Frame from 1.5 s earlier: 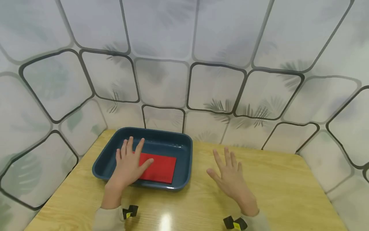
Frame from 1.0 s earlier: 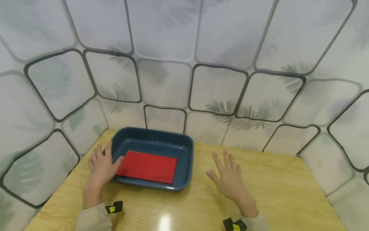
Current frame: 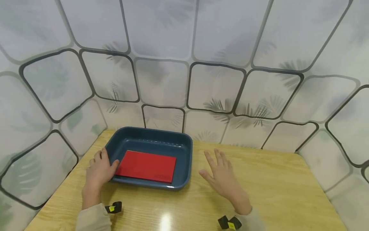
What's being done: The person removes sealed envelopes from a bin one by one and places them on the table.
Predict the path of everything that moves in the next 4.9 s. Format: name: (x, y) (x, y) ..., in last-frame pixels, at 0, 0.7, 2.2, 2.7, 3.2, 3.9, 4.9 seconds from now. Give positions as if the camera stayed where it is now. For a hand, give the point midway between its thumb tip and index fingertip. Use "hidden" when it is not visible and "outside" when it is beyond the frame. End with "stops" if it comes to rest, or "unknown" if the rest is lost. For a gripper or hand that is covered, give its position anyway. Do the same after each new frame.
right hand: (203, 161) (181, 162) (154, 165) unknown

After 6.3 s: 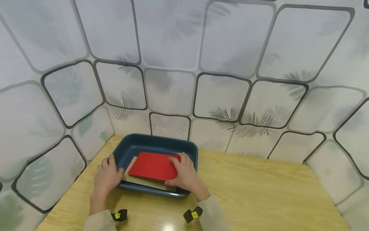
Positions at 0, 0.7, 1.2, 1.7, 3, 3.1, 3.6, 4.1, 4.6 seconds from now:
red envelope: (159, 167) (170, 166) (179, 167) (183, 168) (199, 172) (202, 171) (212, 170) (213, 176) (213, 177)
right hand: (167, 170) (181, 168) (189, 170) (195, 167) (215, 184) (216, 185) (219, 185) (225, 191) (226, 194)

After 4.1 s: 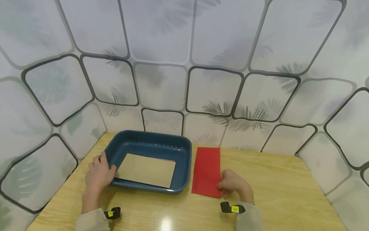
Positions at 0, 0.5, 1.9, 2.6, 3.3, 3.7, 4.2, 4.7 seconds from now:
right hand: (219, 185) (220, 189) (214, 173) (210, 174) (211, 173) (205, 169) (194, 162) (177, 161)

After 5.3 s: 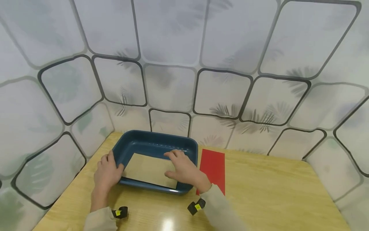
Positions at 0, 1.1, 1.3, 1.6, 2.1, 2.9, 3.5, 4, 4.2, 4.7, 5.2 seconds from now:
tan kraft envelope: (152, 171) (152, 171) (152, 171) (152, 171) (152, 170) (152, 170) (152, 170) (152, 169) (151, 168) (153, 167) (158, 162)
right hand: (165, 164) (158, 169) (159, 168) unknown

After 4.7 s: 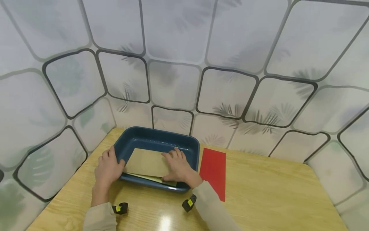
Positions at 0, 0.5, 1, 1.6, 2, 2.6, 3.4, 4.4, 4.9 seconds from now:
tan kraft envelope: (154, 164) (159, 160) (172, 157) (190, 150) (192, 149) (203, 148) (214, 150) (222, 155) (226, 161)
right hand: (162, 165) (169, 166) (183, 165) (203, 165) (204, 165) (213, 164) (223, 163) (233, 168) (236, 175)

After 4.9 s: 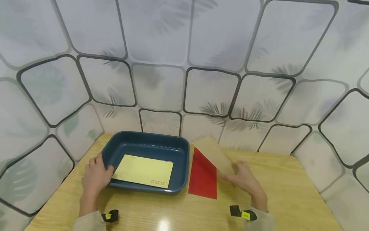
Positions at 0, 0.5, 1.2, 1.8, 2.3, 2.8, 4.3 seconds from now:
tan kraft envelope: (215, 159) (219, 164) (222, 161) (222, 164) (220, 167) (215, 170) (212, 172)
right hand: (226, 172) (228, 172) (240, 162) (235, 165) (226, 169) (221, 180) (221, 183)

